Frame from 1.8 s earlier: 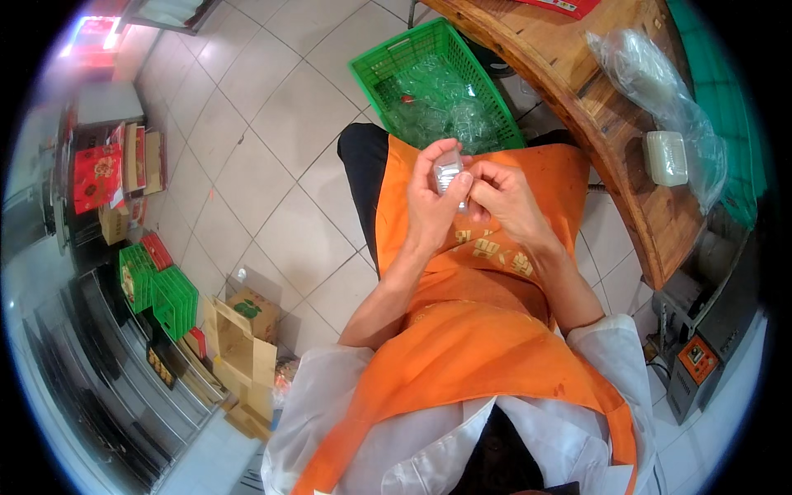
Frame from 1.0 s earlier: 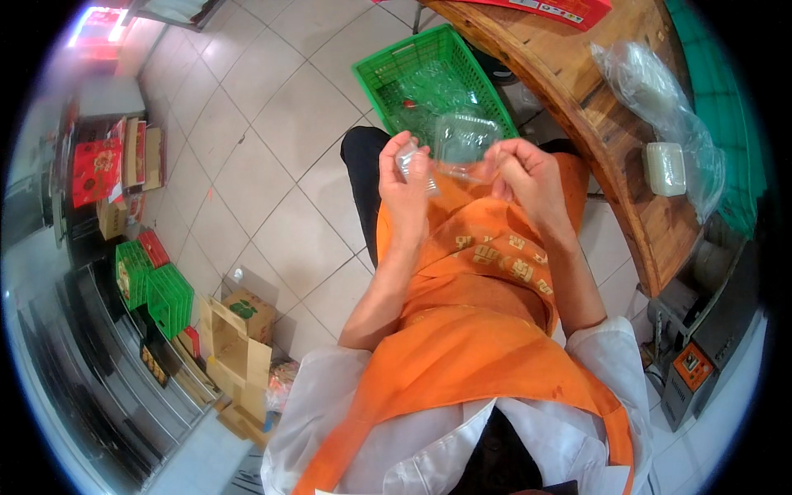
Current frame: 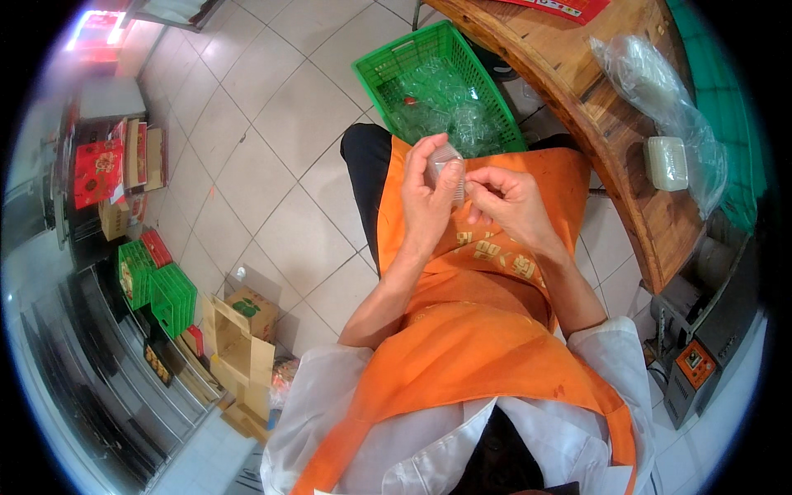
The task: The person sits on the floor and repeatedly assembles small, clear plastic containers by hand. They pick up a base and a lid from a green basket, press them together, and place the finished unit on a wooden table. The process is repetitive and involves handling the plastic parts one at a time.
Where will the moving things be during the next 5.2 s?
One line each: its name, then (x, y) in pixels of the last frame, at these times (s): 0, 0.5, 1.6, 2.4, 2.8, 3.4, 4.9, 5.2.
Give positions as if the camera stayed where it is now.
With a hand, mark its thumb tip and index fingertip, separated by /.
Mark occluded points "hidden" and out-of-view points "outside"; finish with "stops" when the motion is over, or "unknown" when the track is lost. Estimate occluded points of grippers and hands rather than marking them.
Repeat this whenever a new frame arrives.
thin stack of clear plastic trays: (447, 171) (450, 173) (445, 171) (452, 177) (456, 179) (438, 169) (459, 180) (460, 182)
left hand: (447, 163)/(439, 140) (452, 162)/(449, 144) (452, 159)/(443, 139) (449, 158)/(453, 141) (452, 160)/(456, 144) (436, 150)/(429, 134) (445, 161)/(462, 146) (450, 163)/(460, 146)
right hand: (473, 188)/(462, 185) (473, 186)/(463, 188) (470, 183)/(463, 187) (472, 180)/(464, 187) (473, 183)/(470, 186) (479, 149)/(474, 151) (474, 187)/(468, 195) (475, 183)/(470, 187)

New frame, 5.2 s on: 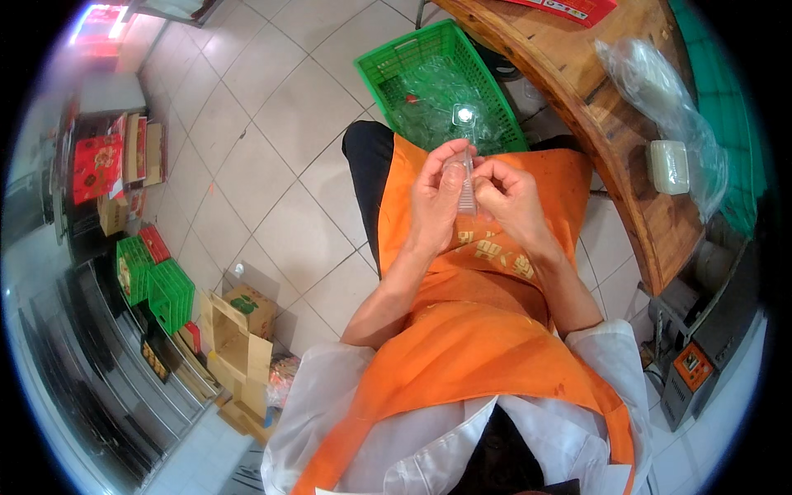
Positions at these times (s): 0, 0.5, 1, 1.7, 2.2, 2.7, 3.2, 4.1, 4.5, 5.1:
thin stack of clear plastic trays: (462, 181) (420, 166) (444, 168) (454, 177) (457, 178) (441, 171) (453, 177) (432, 168) (447, 169) (461, 181)
left hand: (452, 161)/(462, 144) (409, 144)/(411, 129) (441, 150)/(440, 134) (443, 155)/(455, 141) (444, 156)/(453, 141) (432, 149)/(435, 136) (449, 159)/(454, 143) (416, 146)/(425, 132) (448, 153)/(447, 137) (446, 158)/(463, 143)
right hand: (476, 182)/(472, 185) (512, 133)/(510, 136) (466, 178)/(457, 181) (472, 182)/(465, 188) (471, 179)/(469, 179) (473, 158)/(466, 160) (471, 190)/(463, 196) (490, 117)/(488, 113) (468, 188)/(461, 190) (472, 186)/(468, 194)

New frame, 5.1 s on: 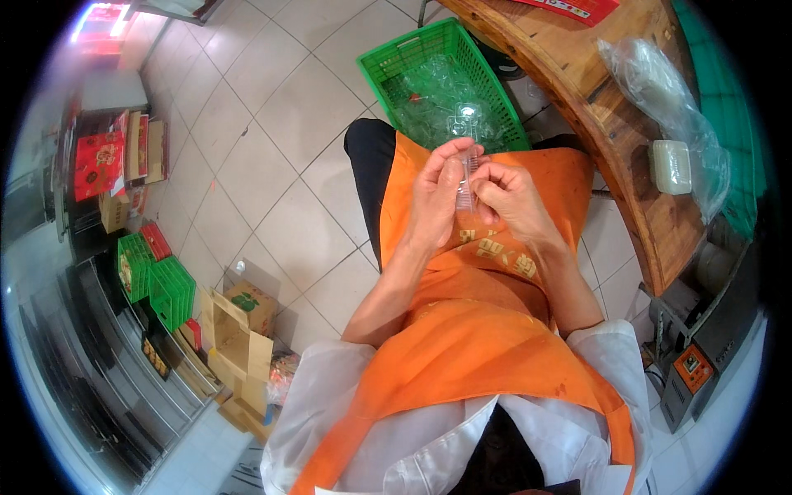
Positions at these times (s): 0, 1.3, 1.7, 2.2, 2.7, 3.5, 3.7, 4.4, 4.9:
thin stack of clear plastic trays: (464, 179) (450, 169) (465, 180) (454, 174) (461, 180) (428, 164) (437, 160) (437, 109) hidden
left hand: (449, 156)/(466, 141) (451, 153)/(451, 137) (457, 156)/(470, 143) (452, 154)/(457, 139) (453, 161)/(466, 143) (403, 140)/(424, 127) (424, 143)/(432, 129) (410, 101)/(418, 89) (466, 130)/(459, 121)
right hand: (475, 184)/(470, 192) (470, 182)/(460, 185) (472, 179)/(464, 184) (468, 188)/(463, 190) (474, 188)/(469, 198) (482, 133)/(478, 127) (457, 176)/(447, 177) (529, 160)/(523, 144) (664, 179)/(669, 174)

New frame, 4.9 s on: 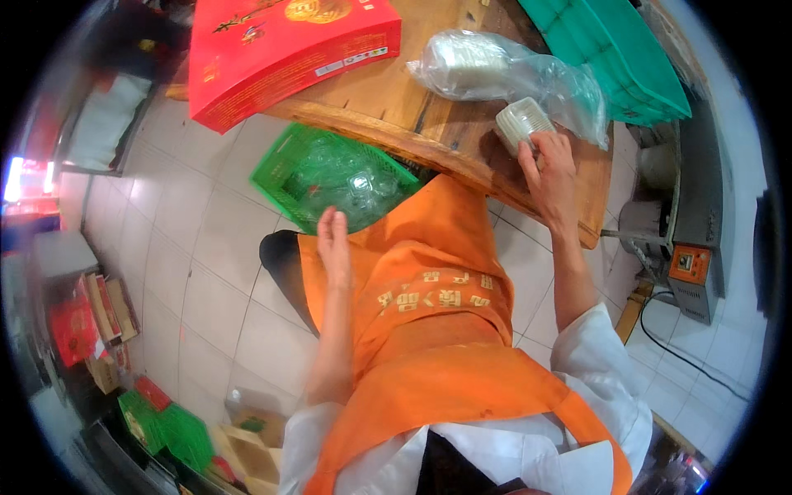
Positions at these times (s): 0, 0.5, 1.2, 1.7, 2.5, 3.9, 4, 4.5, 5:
thick stack of clear plastic trays: (525, 126) (407, 206) (436, 161) (519, 132) (503, 142) stops
small stack of clear plastic trays: hidden hidden (528, 141) (592, 168) (351, 256) (313, 264) (317, 263) (325, 267) (331, 265)
left hand: (336, 216)/(333, 207) (428, 214)/(381, 175) (457, 164)/(414, 125) (534, 157)/(527, 113) (334, 238)/(341, 224) (290, 252)/(299, 239) (298, 250)/(305, 237) (310, 251)/(315, 236) (321, 250)/(322, 236)
right hand: (525, 146)/(529, 137) (447, 222)/(434, 217) (556, 173)/(543, 161) (605, 208)/(599, 194) (373, 268)/(367, 266) (335, 223)/(337, 221) (332, 257)/(332, 262) (342, 268)/(339, 274) (347, 261)/(346, 265)

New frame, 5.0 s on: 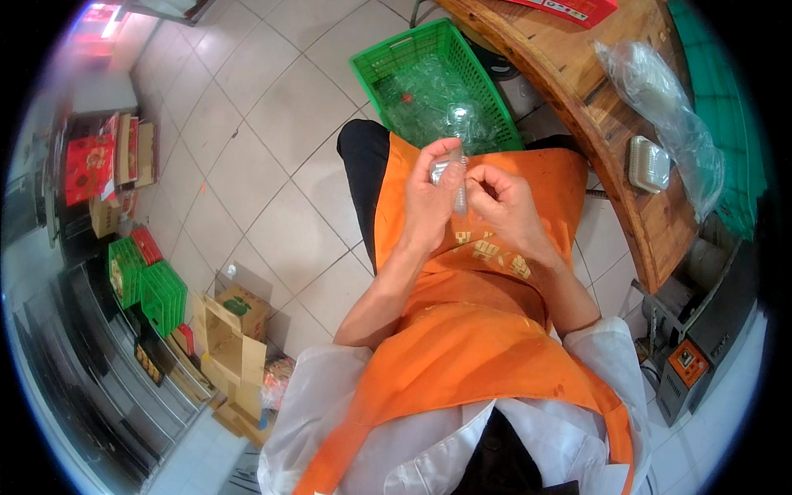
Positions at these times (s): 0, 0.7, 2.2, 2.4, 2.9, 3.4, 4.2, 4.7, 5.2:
small stack of clear plastic trays: (452, 177) (440, 169) (455, 180) (458, 181) (434, 166) (452, 173) (456, 177) (439, 170) (450, 174)
left hand: (451, 156)/(454, 143) (438, 145)/(441, 135) (458, 158)/(460, 146) (467, 162)/(462, 147) (413, 138)/(424, 130) (453, 150)/(449, 137) (454, 154)/(462, 144) (425, 141)/(431, 134) (444, 147)/(449, 137)
right hand: (471, 181)/(465, 185) (459, 178)/(451, 186) (473, 191)/(471, 195) (472, 191)/(472, 193) (493, 117)/(489, 115) (471, 183)/(465, 186) (471, 185)/(468, 175) (486, 121)/(482, 117) (468, 184)/(460, 185)

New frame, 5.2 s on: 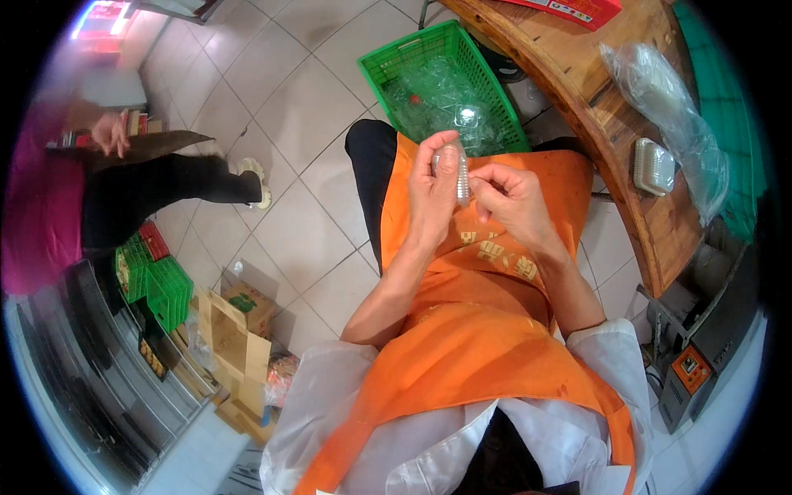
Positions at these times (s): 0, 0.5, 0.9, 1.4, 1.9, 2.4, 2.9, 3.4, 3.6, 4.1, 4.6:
left hand: (450, 147)/(456, 138) (456, 150)/(451, 138) (430, 142)/(442, 135) (453, 149)/(459, 139) (458, 154)/(453, 136) (460, 152)/(466, 142) (455, 154)/(458, 144) (426, 146)/(438, 139) (448, 148)/(449, 140) (457, 152)/(463, 144) (454, 154)/(469, 148)
right hand: (474, 184)/(465, 184) (485, 176)/(482, 178) (487, 136)/(484, 134) (477, 186)/(470, 191) (480, 191)/(474, 191) (479, 190)/(474, 192) (474, 187)/(471, 180) (475, 153)/(468, 154) (471, 186)/(463, 188) (476, 192)/(469, 197) (476, 192)/(472, 198)

